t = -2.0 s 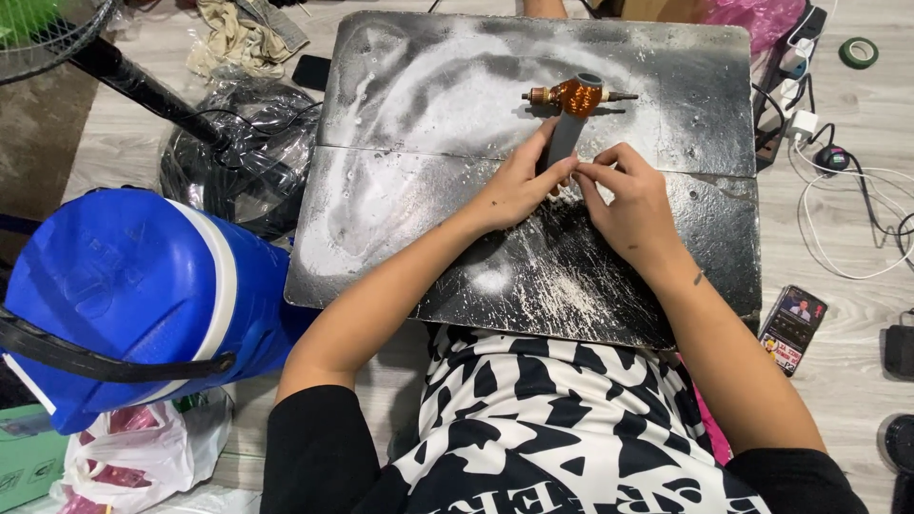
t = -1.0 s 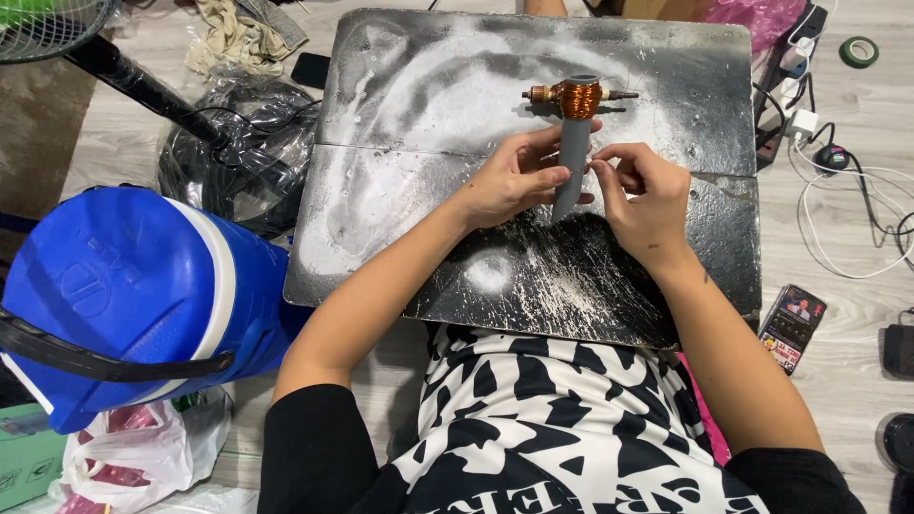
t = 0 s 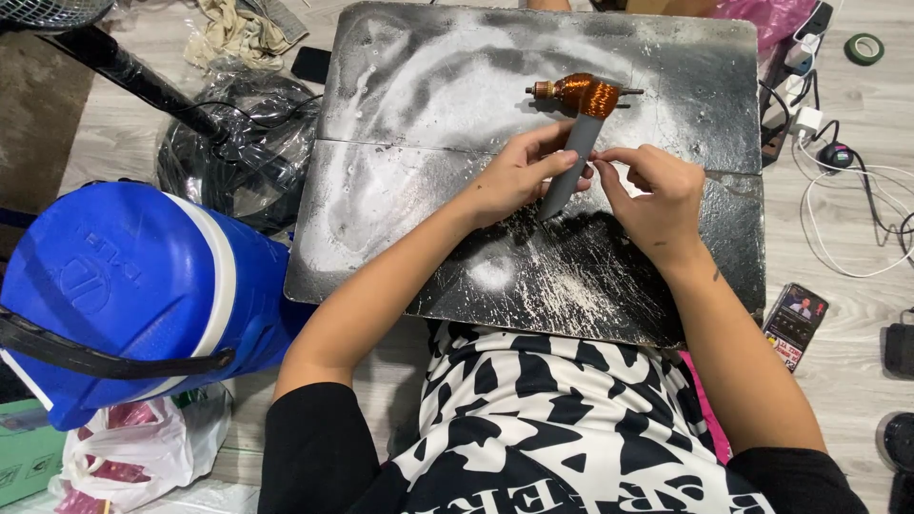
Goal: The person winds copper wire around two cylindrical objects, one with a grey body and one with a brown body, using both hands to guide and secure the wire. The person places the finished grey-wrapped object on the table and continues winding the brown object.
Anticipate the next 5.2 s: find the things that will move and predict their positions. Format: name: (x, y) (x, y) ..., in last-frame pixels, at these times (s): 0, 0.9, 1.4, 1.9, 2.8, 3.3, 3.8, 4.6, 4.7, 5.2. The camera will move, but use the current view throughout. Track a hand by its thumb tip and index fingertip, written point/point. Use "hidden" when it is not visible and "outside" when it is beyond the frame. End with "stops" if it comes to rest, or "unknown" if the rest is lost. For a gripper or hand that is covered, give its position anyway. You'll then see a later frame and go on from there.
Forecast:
grey pipe with copper coil: (578, 147) (577, 153) (587, 149) (572, 129) (578, 146) (583, 151) (572, 138) (569, 130) stops
left hand: (573, 155)/(586, 122) (578, 171)/(591, 129) (589, 177)/(605, 121) (591, 158)/(585, 102) (578, 171)/(594, 129) (589, 182)/(604, 136) (578, 166)/(590, 124) (573, 162)/(583, 113) (572, 161)/(582, 112) (574, 163)/(576, 119)
right hand: (601, 153)/(599, 158) (605, 153)/(602, 158) (629, 144)/(616, 144) (567, 165)/(560, 184) (624, 134)/(612, 143) (628, 136)/(612, 138) (638, 141)/(622, 138) (588, 181)/(603, 145) stops

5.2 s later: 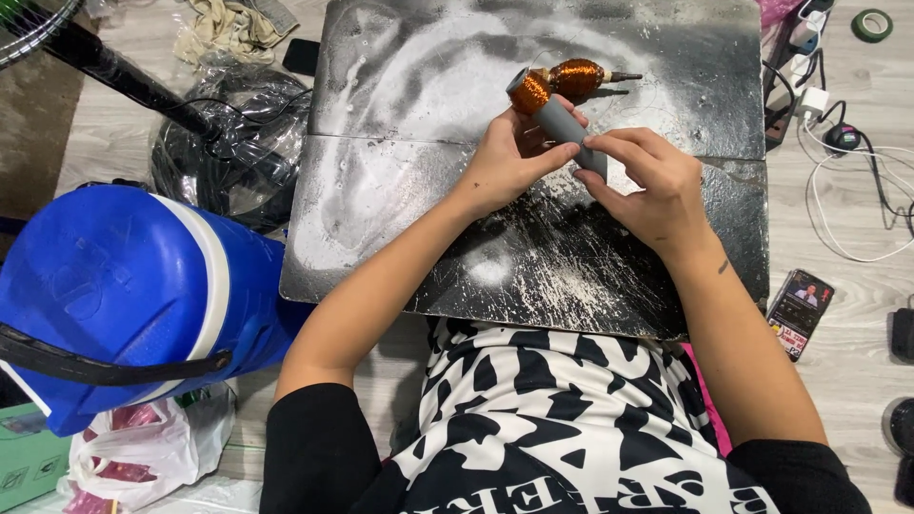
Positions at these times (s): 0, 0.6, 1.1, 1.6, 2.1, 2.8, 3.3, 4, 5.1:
grey pipe with copper coil: (560, 124) (559, 135) (566, 147) (577, 163) (568, 148) (540, 107) (569, 154) (552, 116) (555, 127)
left hand: (571, 158)/(571, 112) (571, 159)/(567, 124) (572, 172)/(575, 135) (584, 193)/(589, 149) (579, 179)/(583, 128) (557, 135)/(549, 89) (578, 182)/(581, 141) (577, 147)/(560, 98) (572, 161)/(567, 108)
right hand: (585, 171)/(592, 140) (602, 152)/(599, 159) (625, 134)/(618, 141) (625, 135)/(617, 138) (595, 165)/(585, 167) (563, 196)/(552, 188) (627, 142)/(611, 148) (561, 211)/(555, 212) (568, 206)/(546, 204)

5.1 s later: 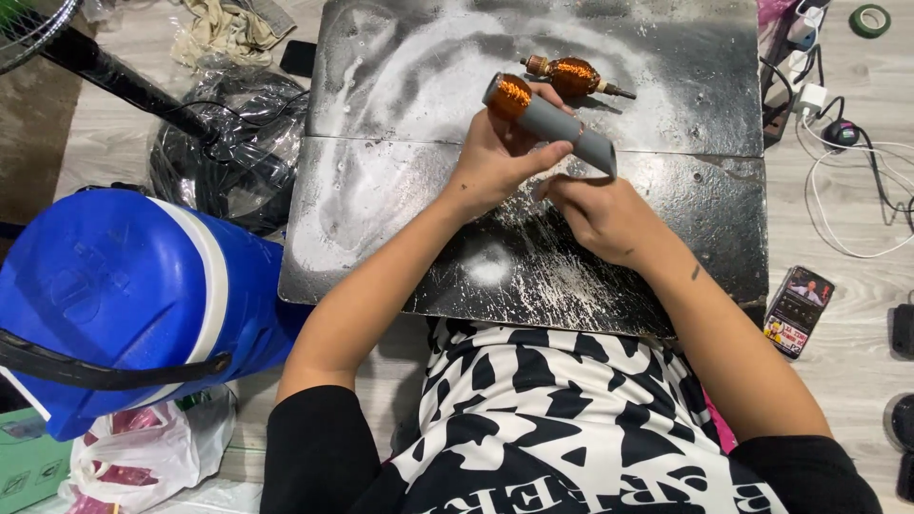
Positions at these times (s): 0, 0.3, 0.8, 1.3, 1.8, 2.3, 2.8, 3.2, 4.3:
grey pipe with copper coil: (551, 124) (545, 123) (565, 156) (545, 114) (549, 147) (552, 131) (542, 135) (545, 147) (555, 152)
left hand: (568, 158)/(562, 105) (559, 158)/(558, 108) (574, 192)/(579, 143) (562, 150)/(555, 95) (552, 180)/(561, 137) (562, 164)/(560, 113) (561, 167)/(556, 128) (560, 180)/(560, 139) (564, 181)/(568, 141)
right hand: (566, 203)/(543, 202) (585, 192)/(567, 188) (614, 142)/(594, 151) (549, 215)/(530, 210) (617, 146)/(600, 142) (558, 199)/(541, 198) (586, 177)/(572, 167) (596, 163)/(582, 154) (601, 151)/(589, 155)

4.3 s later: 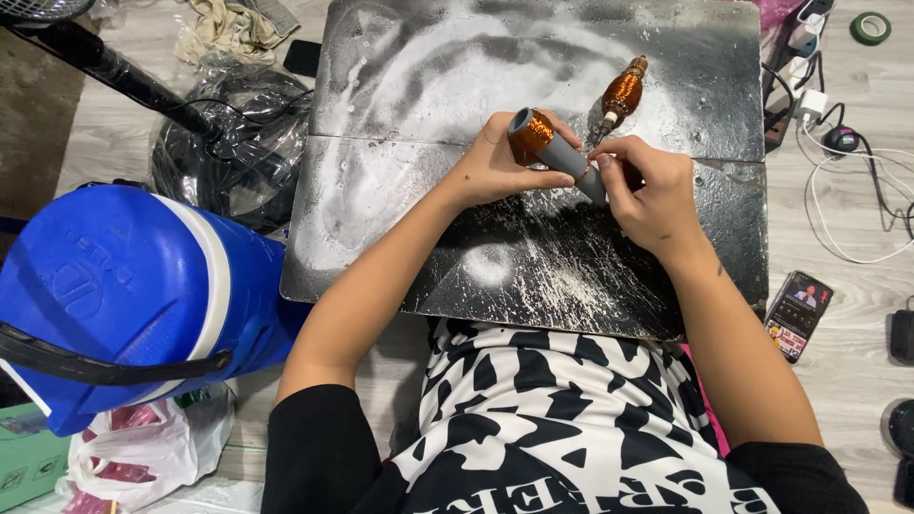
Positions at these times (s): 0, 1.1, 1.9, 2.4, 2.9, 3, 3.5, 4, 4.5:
grey pipe with copper coil: (560, 154) (570, 139) (565, 135) (575, 132) (578, 125) (578, 122) (579, 122) (576, 124) (557, 118)
left hand: (568, 183)/(573, 143) (568, 160)/(594, 111) (570, 155)/(593, 117) (570, 164)/(582, 107) (564, 151)/(577, 102) (565, 148)/(578, 100) (565, 151)/(578, 98) (564, 153)/(574, 101) (561, 141)/(563, 90)
right hand: (606, 153)/(594, 157) (601, 155)/(596, 153) (585, 165)/(585, 164) (581, 168)/(583, 165) (581, 168)/(583, 166) (582, 167)/(583, 165) (581, 168)/(585, 167) (583, 168)/(587, 167) (583, 176)/(583, 171)

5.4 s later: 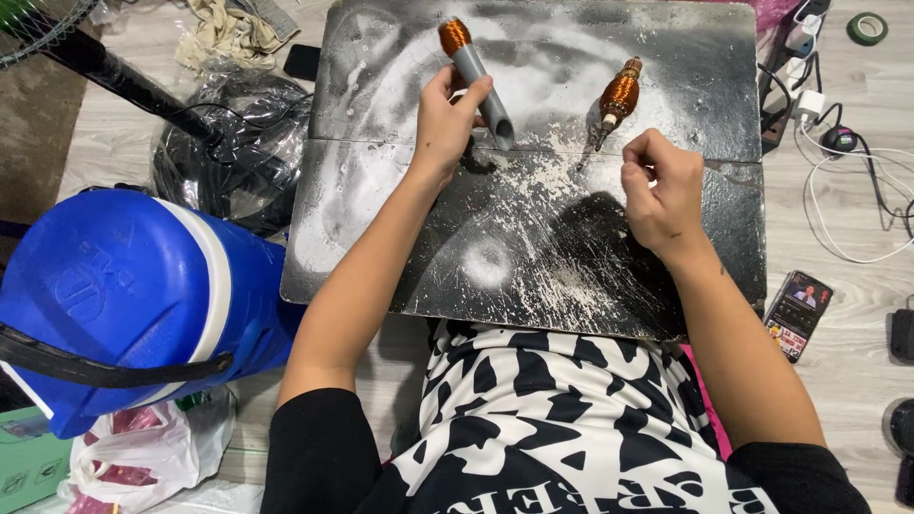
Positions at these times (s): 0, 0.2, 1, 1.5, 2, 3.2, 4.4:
grey pipe with copper coil: (477, 81) (496, 109) (499, 126) (498, 140) stops
copper-wound motor rotor: (618, 97) (618, 97) (618, 97) (618, 97) (617, 98) (558, 65) (587, 229)
left hand: (490, 82)/(484, 67) (507, 115)/(487, 81) (518, 117)/(490, 84) (543, 121)/(586, 104) (582, 116)/(662, 81) (526, 76)/(570, 38) (593, 252)/(581, 229)
right hand: (629, 168)/(623, 173) (640, 164)/(636, 166) (654, 158)/(646, 161) (687, 179)/(694, 200) (707, 178)/(711, 201) unknown

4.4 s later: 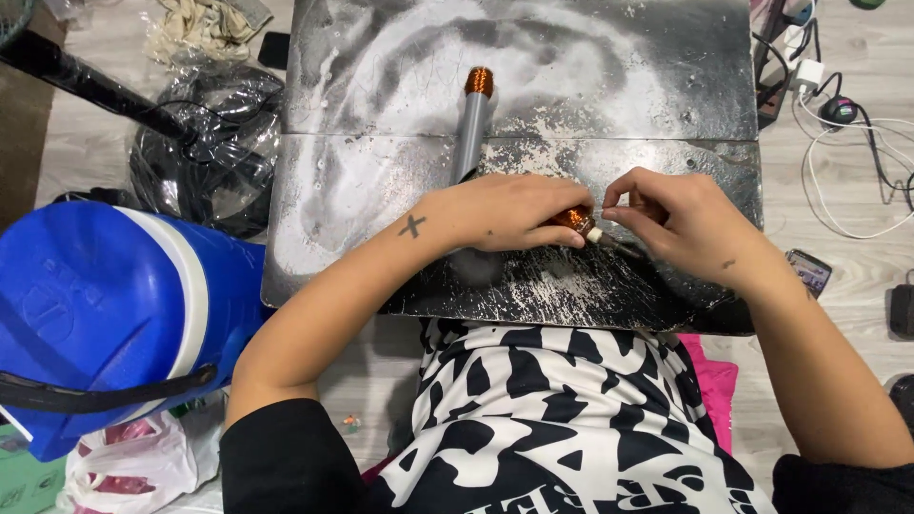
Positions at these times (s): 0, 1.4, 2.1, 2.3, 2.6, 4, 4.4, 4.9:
copper-wound motor rotor: (574, 220) (566, 148) (539, 134) (549, 136) (575, 173) (570, 170) (573, 177) (550, 194)
left hand: (582, 242)/(570, 218) (574, 188)/(588, 139) (542, 146)/(551, 157) (549, 157)/(560, 163) (566, 188)/(565, 171) (547, 167)/(562, 142) (558, 187)/(558, 150) (533, 196)/(538, 175)
right hand: (613, 221)/(611, 213) (622, 184)/(606, 185) (628, 223)/(619, 207) (622, 243)/(615, 219) (639, 245)/(609, 209) (616, 255)/(598, 238) (612, 246)/(591, 243) (597, 261)/(576, 256)

